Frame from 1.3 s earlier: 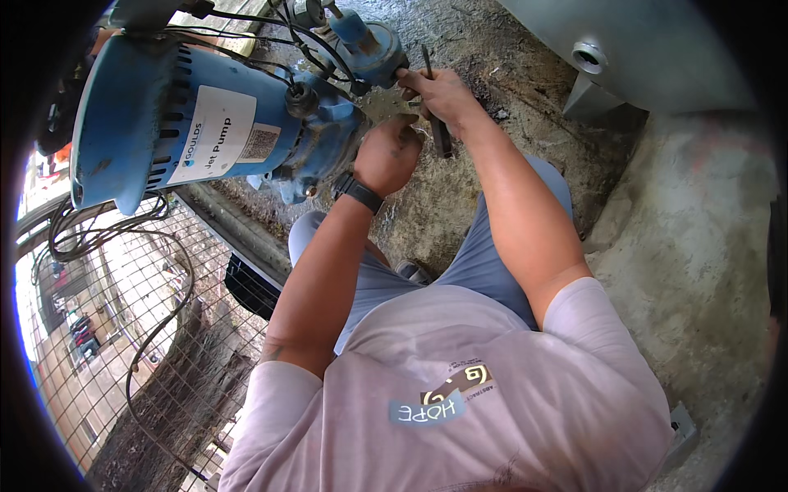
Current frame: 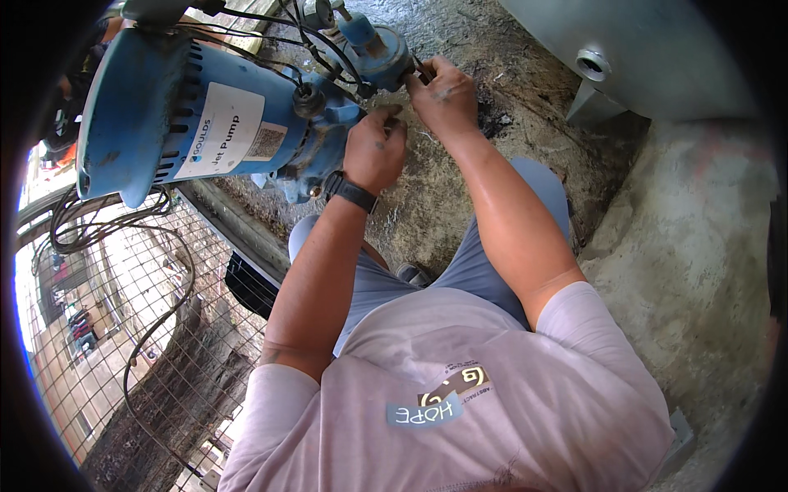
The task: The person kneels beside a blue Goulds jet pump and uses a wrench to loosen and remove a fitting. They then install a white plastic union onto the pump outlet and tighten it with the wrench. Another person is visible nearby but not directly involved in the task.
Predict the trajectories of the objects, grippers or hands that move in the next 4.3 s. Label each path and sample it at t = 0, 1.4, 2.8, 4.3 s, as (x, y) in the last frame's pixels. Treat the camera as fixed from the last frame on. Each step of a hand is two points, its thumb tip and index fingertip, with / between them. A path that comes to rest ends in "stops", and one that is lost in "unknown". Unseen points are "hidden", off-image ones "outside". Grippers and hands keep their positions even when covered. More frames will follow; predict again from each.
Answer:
flathead screwdriver with clear handle: (422, 74) (447, 63) (451, 91) (452, 119)
left hand: (401, 124)/(397, 112) (410, 127)/(403, 114) (415, 76)/(421, 76) (410, 94)/(418, 91)
right hand: (408, 74)/(419, 76) (427, 68)/(432, 74) (446, 90)/(450, 81) (416, 83)/(417, 81)

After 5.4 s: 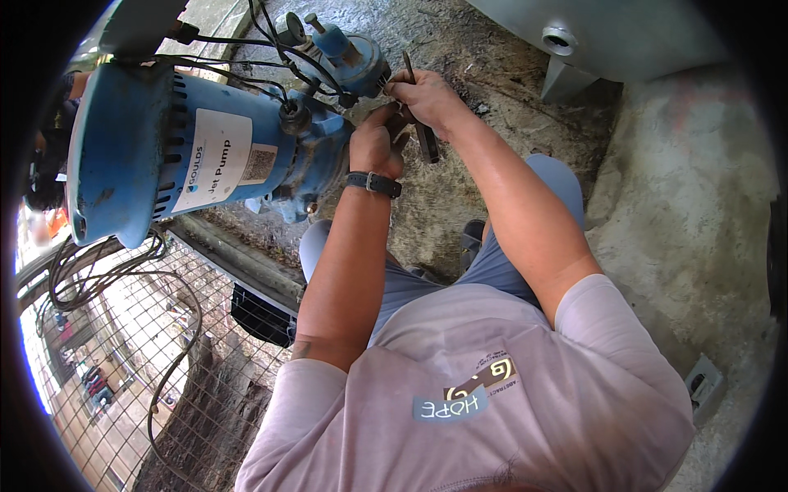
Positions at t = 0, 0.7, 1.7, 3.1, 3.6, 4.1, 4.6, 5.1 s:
flathead screwdriver with clear handle: (420, 121) (430, 123) (437, 115) (549, 343) (540, 340) (486, 176) (471, 126) (464, 106)
left hand: (382, 108)/(394, 102) (375, 97)/(387, 93) (388, 104)/(396, 101) (441, 122)/(417, 88) (444, 122)/(420, 88) (434, 133)/(416, 104) (393, 97)/(397, 97) (380, 98)/(386, 96)
right hand: (384, 88)/(384, 92) (389, 98)/(389, 100) (399, 85)/(398, 83) unknown

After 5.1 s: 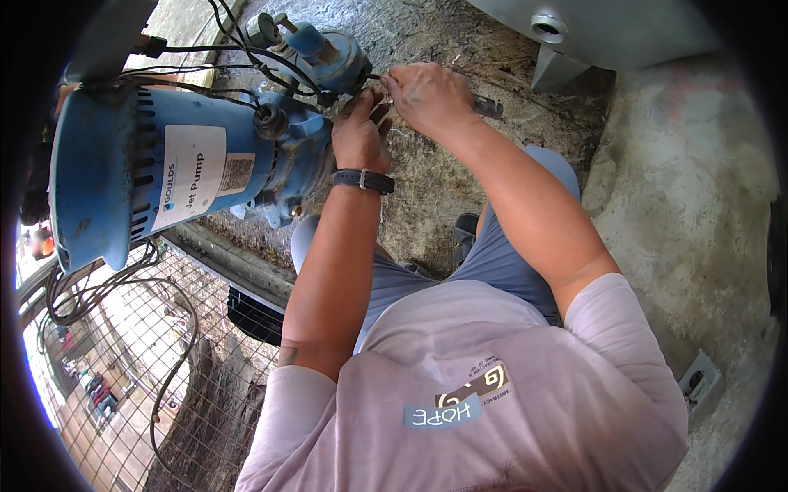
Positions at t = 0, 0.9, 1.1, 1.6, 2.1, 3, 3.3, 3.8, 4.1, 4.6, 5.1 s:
flathead screwdriver with clear handle: (449, 98) (445, 95) (376, 80) (439, 100) (422, 117) (377, 75) (379, 91) (387, 124) stops
left hand: (363, 94)/(369, 91) (379, 96)/(369, 83) (369, 98)/(365, 90) (369, 101)/(360, 93) (363, 101)/(359, 92) (361, 105)/(354, 95) stops
right hand: (388, 81)/(399, 86) (388, 89)/(392, 89) (377, 83)/(383, 89) (382, 86)/(392, 88) (376, 96)/(378, 92) (377, 79)/(378, 73) (363, 92)/(360, 83) (359, 78)/(357, 77) (360, 79)/(362, 79) (357, 78)/(358, 77) (366, 71)/(366, 73)

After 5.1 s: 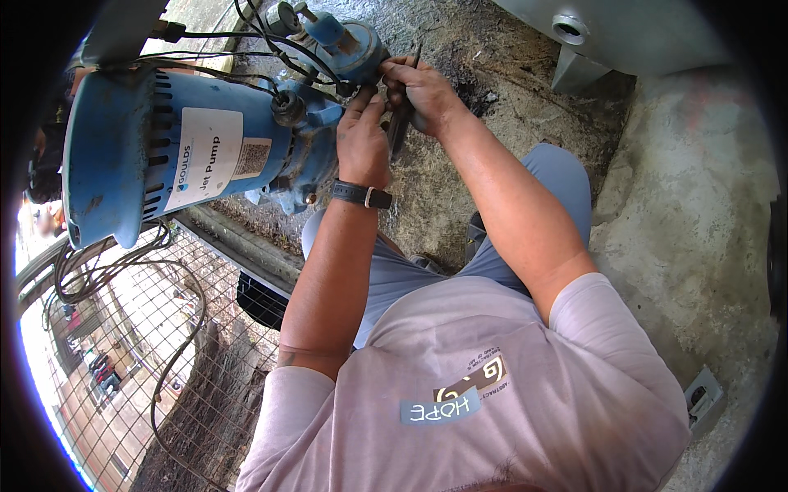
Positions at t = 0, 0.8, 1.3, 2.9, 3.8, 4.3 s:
flathead screwdriver with clear handle: (404, 113) (408, 116) (399, 111) (483, 137) hidden hidden
left hand: (376, 98)/(375, 86) (376, 99)/(375, 89) (377, 99)/(378, 89) (437, 103)/(441, 102) (423, 147)/(411, 115) (380, 72)/(386, 40)
right hand: (386, 63)/(385, 65) (390, 64)/(382, 73) (383, 61)/(385, 67) (436, 102)/(434, 109) (457, 131)/(464, 132) (364, 91)/(359, 72)

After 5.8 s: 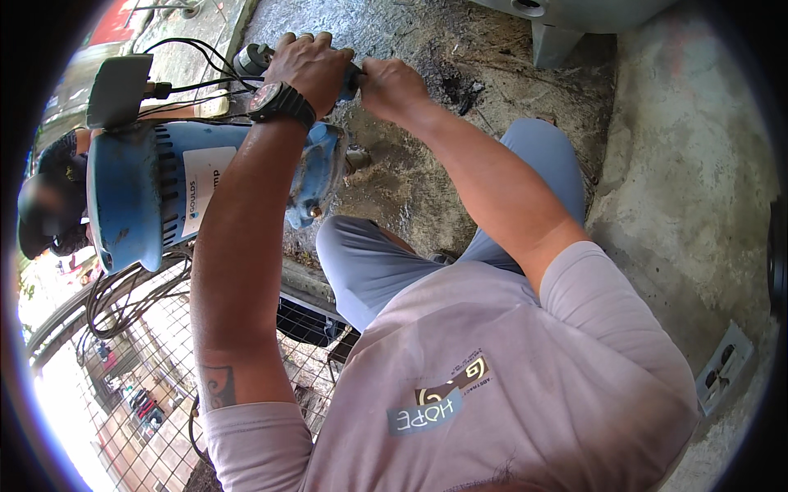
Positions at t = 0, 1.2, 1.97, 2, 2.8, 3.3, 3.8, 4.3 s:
flathead screwdriver with clear handle: hidden (378, 114) (381, 104) (380, 105) (454, 133) (489, 150) stops
white plastic pipe union: hidden hidden hidden hidden (76, 265) (85, 247) (246, 275) (395, 86)
left hand: (328, 71)/(342, 59) (386, 180)/(379, 160) (372, 115)/(359, 110) (372, 118)/(358, 111) (95, 245)/(73, 265) (91, 237)/(78, 248) (194, 311)/(173, 279) (367, 89)/(375, 87)
right hand: (365, 79)/(371, 82) (343, 87)/(347, 101) (347, 87)/(351, 93) (347, 88)/(350, 96) (400, 87)/(402, 84) (427, 88)/(429, 83) (384, 126)/(367, 85) (410, 98)/(411, 72)

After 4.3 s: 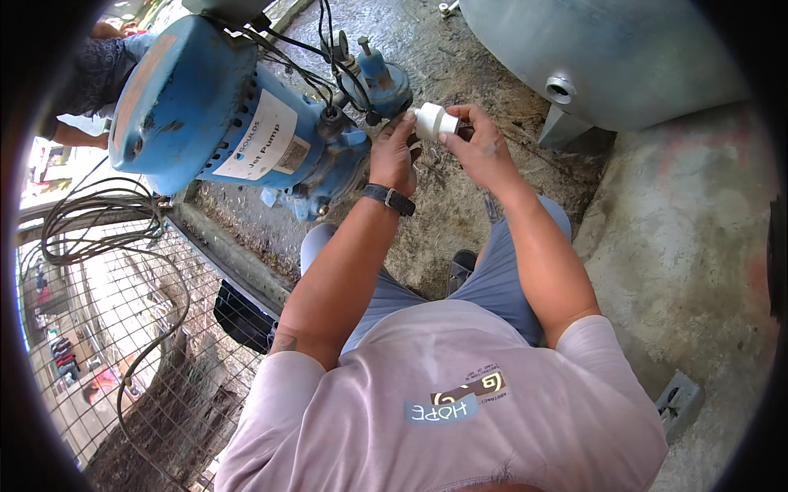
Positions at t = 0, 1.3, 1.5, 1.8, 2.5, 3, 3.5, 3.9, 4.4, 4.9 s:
left hand: (409, 117)/(413, 118) (421, 112)/(421, 113) (423, 118)/(419, 114) (422, 121)/(419, 114) (424, 109)/(423, 111) (430, 107)/(423, 110) (417, 120)/(424, 118) (426, 107)/(422, 109) (417, 119)/(422, 114) (416, 118)/(426, 116)
right hand: (444, 138)/(451, 117) (433, 131)/(448, 119) (434, 125)/(441, 122) (445, 115)/(432, 127) (432, 143)/(446, 116) (429, 135)/(442, 117) (442, 116)/(428, 133) (433, 135)/(447, 116) (429, 126)/(438, 131) (442, 114)/(429, 136)

